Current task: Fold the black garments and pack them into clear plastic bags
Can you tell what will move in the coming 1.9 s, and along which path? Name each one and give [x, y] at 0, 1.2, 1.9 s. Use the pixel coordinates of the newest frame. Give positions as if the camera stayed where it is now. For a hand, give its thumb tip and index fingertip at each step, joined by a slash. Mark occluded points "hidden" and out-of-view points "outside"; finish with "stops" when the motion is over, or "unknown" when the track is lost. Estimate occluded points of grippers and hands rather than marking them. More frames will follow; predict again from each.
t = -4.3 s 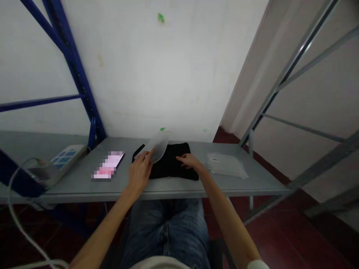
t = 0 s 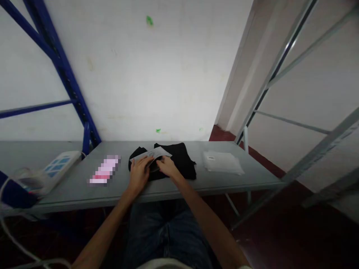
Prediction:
left hand: [148, 166]/[154, 158] [140, 163]/[138, 161] [140, 162]/[139, 161]
right hand: [156, 162]/[157, 160] [138, 170]/[137, 168] [174, 166]/[172, 167]

